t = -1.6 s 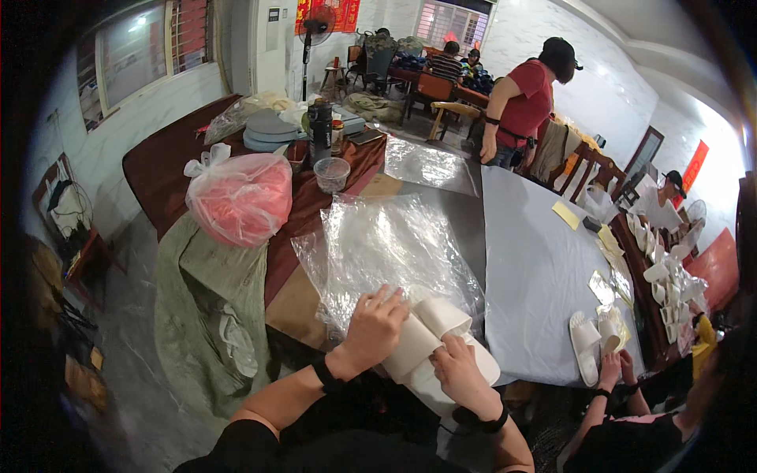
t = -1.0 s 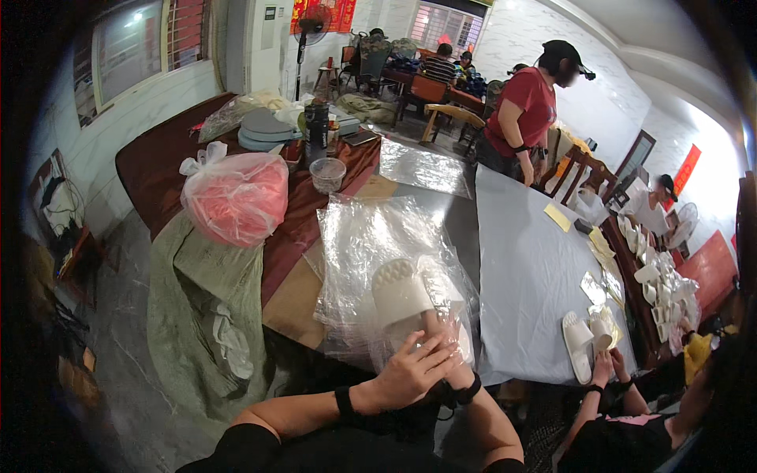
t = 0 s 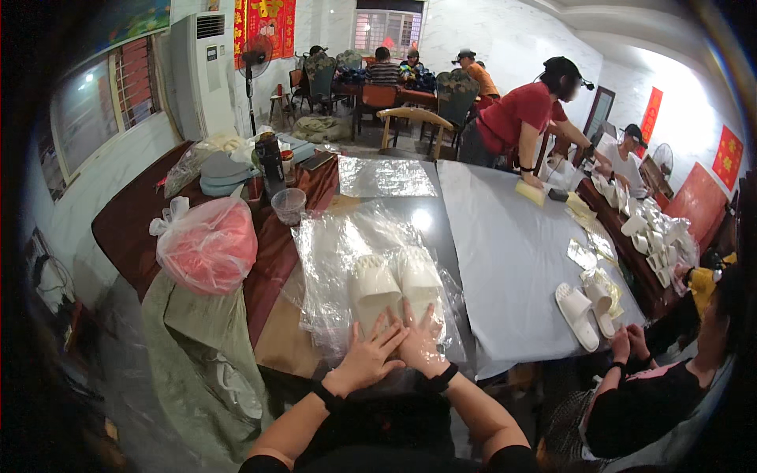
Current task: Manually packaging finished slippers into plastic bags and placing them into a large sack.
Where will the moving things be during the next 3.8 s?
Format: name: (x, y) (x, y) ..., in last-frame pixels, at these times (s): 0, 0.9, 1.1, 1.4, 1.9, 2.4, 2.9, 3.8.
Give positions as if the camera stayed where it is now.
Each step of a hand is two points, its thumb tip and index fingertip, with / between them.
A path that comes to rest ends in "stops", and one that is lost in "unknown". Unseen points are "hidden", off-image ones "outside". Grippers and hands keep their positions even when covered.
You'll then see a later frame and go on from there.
pair of white slippers: (396, 296) (405, 308) (405, 308) (405, 308) (405, 308) (405, 317) (405, 315) (357, 313)
clear plastic bag: (390, 296) (394, 311) (389, 317) (392, 317) (394, 312) (393, 310) (396, 307) (343, 311)
left hand: (405, 364)/(409, 332) (347, 365)/(374, 353) (332, 379)/(363, 370) (335, 386)/(359, 374) (345, 374)/(352, 370) (349, 356)/(345, 356) (378, 373)/(391, 352) (305, 345)/(314, 341)
right hand: (390, 344)/(387, 313) (477, 353)/(458, 330) (467, 359)/(440, 346) (462, 371)/(443, 354) (455, 364)/(451, 363) (455, 345)/(460, 344) (457, 339)/(460, 339) (439, 355)/(432, 351)

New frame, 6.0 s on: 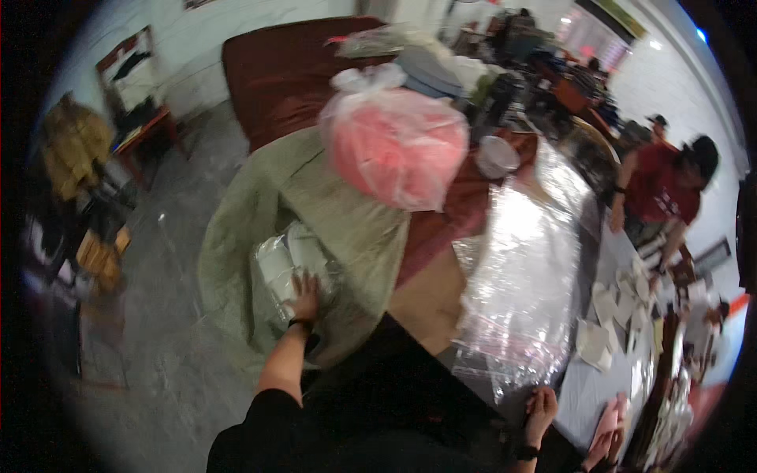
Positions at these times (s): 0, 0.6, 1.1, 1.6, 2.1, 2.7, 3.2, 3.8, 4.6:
pair of white slippers: (291, 263) (245, 260) (249, 265) (272, 263) stops
clear plastic bag: (295, 270) (247, 262) (248, 267) (277, 268) stops
large green woven sack: (296, 248) (296, 248) (296, 248) (276, 259) (280, 260) (285, 281) (301, 306) (320, 311) (303, 301)
left hand: (322, 295)/(314, 275) (290, 275)/(280, 257) (313, 278)/(301, 258) (241, 285)/(239, 283) (269, 300)/(264, 290) (195, 301)/(171, 293) (193, 322)/(192, 321) (205, 320)/(218, 321) (190, 315)/(204, 316)
right hand: (541, 390)/(535, 391) (534, 386)/(529, 389) (529, 389)/(523, 391) (537, 388)/(530, 388) (537, 389)/(531, 390) (527, 384)/(522, 383) stops

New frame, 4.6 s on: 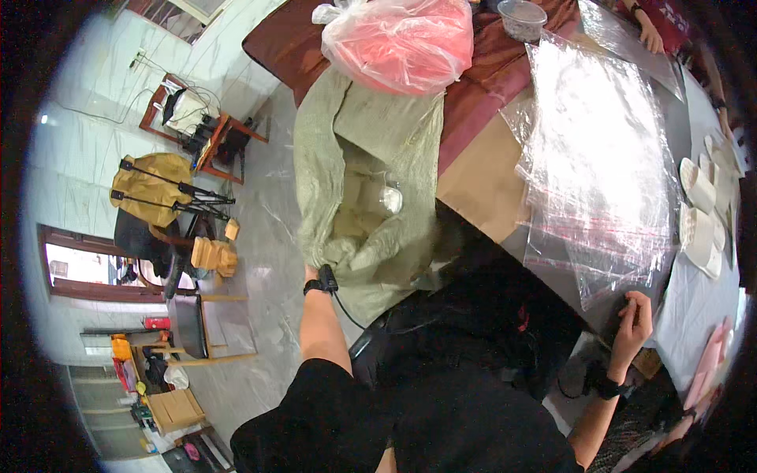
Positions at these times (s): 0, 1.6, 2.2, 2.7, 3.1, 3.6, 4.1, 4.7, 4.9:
large green woven sack: (367, 195) (356, 181) (374, 176) stops
pair of white slippers: (700, 219) (700, 219) (700, 219) (700, 219) (700, 219) (690, 217) (687, 216) (684, 228) (686, 239)
left hand: (306, 249)/(320, 248) (269, 238)/(268, 231) (282, 204)/(262, 203) (416, 251)/(405, 233) (447, 227)/(442, 228) (535, 216)/(556, 202) (539, 213)/(558, 198) (540, 222)/(555, 208) (541, 221)/(556, 209)
right hand: (634, 299)/(629, 296) (634, 302)/(631, 299) (621, 301)/(622, 291) (606, 298)/(614, 274) (690, 274)/(694, 259) (695, 239)/(692, 230) (699, 234)/(696, 227) (687, 246)/(685, 227) (688, 258)/(688, 241)

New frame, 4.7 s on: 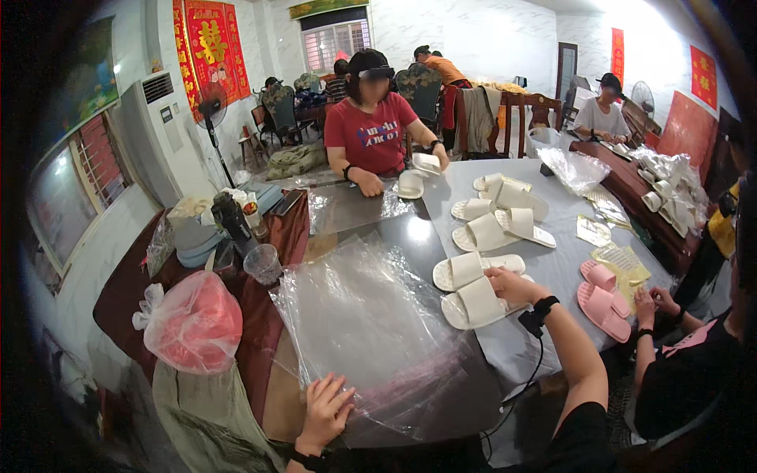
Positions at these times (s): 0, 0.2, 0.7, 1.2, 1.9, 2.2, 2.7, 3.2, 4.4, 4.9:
pair of white slippers: (479, 291) (484, 298) (529, 312) (492, 354) (500, 356) (481, 402) (444, 399) (414, 338) (418, 356) (418, 356)
clear plastic bag: (364, 331) (364, 331) (364, 331) (364, 331) (365, 327) (367, 329) (376, 337) (390, 347) (401, 358) (398, 366)
left hand: (351, 406)/(352, 392) (351, 406)/(353, 392) (353, 401)/(366, 386) (372, 404)/(385, 390) (368, 401)/(378, 376) (382, 400)/(392, 369) (411, 424)/(433, 397) (417, 437)/(450, 417) (372, 435)/(381, 430) (359, 437)/(366, 432)
right hand: (494, 296)/(480, 289) (500, 303)/(489, 295) (546, 320)/(538, 304) (517, 358)/(511, 350) (519, 358)/(518, 355) (515, 401)/(505, 399) (459, 394)/(453, 390) (424, 351)/(420, 331) (515, 391)/(502, 370) (494, 416)/(477, 401)

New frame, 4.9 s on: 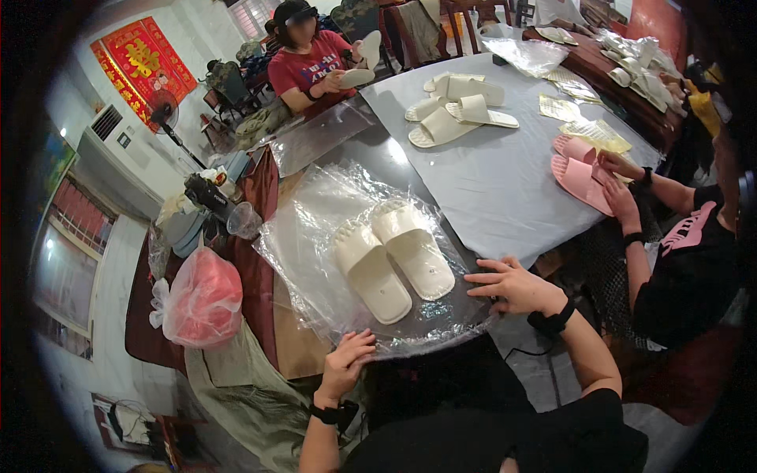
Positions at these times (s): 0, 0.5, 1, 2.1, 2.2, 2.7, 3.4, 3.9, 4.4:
large green woven sack: (246, 396) (246, 396) (246, 396) (246, 396) (246, 396) (246, 396) (265, 432) (269, 424) (249, 426)
pair of white slippers: (393, 260) (397, 260) (391, 270) (385, 277) (377, 284) (339, 287) (260, 398) (268, 391) (272, 393)
clear plastic bag: (388, 274) (387, 260) (387, 265) (398, 272) (393, 275) (361, 281) (280, 391) (283, 385) (286, 391)
left hand: (368, 355)/(372, 348) (361, 326)/(357, 311) (412, 330)/(410, 298) (445, 336)/(437, 312) (412, 357)/(408, 337) (280, 407)/(278, 400) (338, 451)/(330, 444) (327, 416)/(319, 407) (361, 460)/(357, 454)
right hand: (495, 308)/(472, 295) (473, 275)/(477, 265) (474, 272)/(472, 277) (443, 307)/(432, 288) (442, 301)/(433, 287) (421, 319)/(406, 299) (300, 387)/(288, 385) stops

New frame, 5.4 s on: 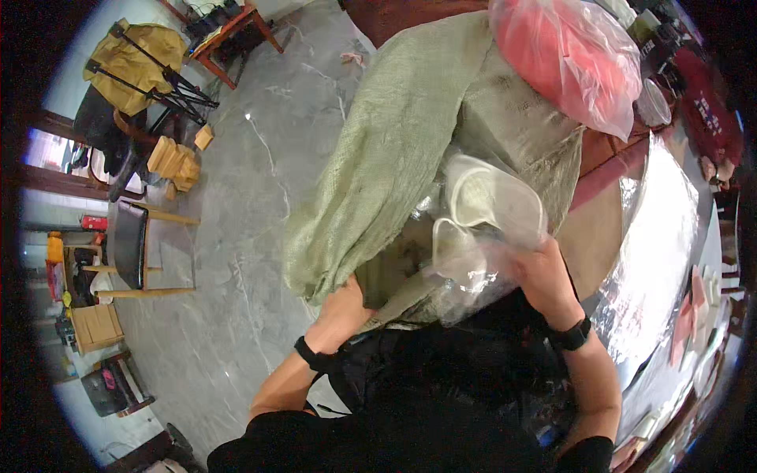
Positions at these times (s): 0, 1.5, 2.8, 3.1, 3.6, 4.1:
large green woven sack: (414, 183) (430, 169) (561, 201) stops
pair of white slippers: (485, 225) (452, 159) hidden hidden hidden hidden
clear plastic bag: (483, 236) (454, 162) hidden hidden hidden hidden
left hand: (368, 308)/(344, 272) (289, 166)/(271, 120) (584, 326)/(609, 334) (625, 361)/(655, 369) (589, 318)/(613, 298) (591, 321)/(612, 300)
right hand: (504, 252)/(499, 227) (497, 307)/(485, 295) (582, 369)/(586, 349) (645, 357)/(663, 340) (662, 322)/(675, 307) (674, 338)/(678, 330)

